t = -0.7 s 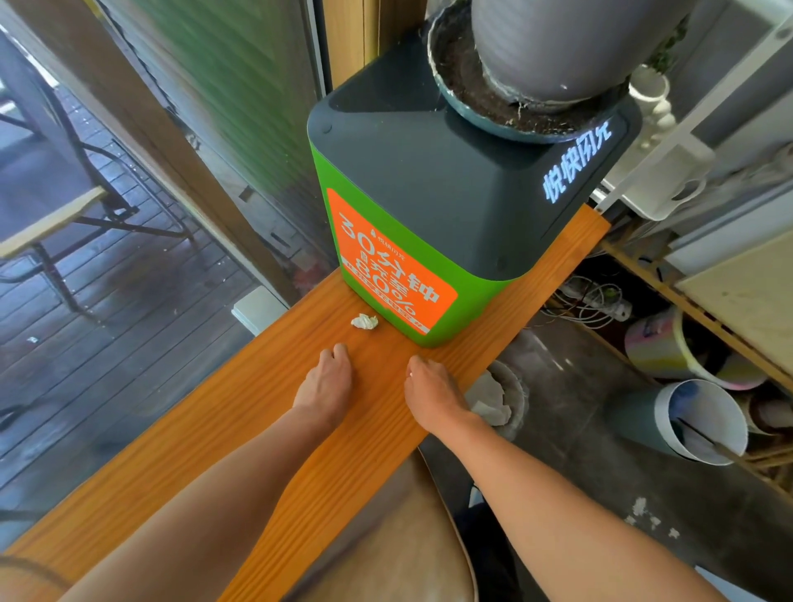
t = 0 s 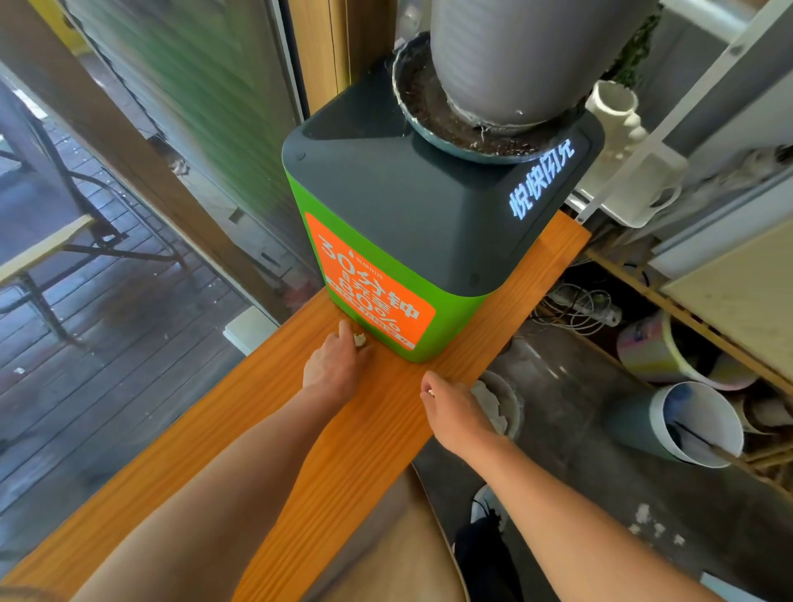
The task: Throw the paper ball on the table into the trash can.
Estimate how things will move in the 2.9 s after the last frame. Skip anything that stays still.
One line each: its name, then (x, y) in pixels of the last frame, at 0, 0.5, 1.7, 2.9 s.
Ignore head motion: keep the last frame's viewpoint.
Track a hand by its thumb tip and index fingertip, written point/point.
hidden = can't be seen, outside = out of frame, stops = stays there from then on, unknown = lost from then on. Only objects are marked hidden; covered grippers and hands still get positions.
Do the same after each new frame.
crumpled white paper ball: (359, 339) (362, 372) hidden hidden
crumpled white paper ball: (431, 392) (440, 400) (661, 467) hidden
left hand: (367, 341)/(350, 336) (363, 366)/(354, 391) (601, 486)/(595, 452) (481, 414)/(480, 392)
right hand: (423, 388)/(425, 397) (428, 393)/(431, 403) (648, 478)/(656, 479) (494, 417)/(490, 399)

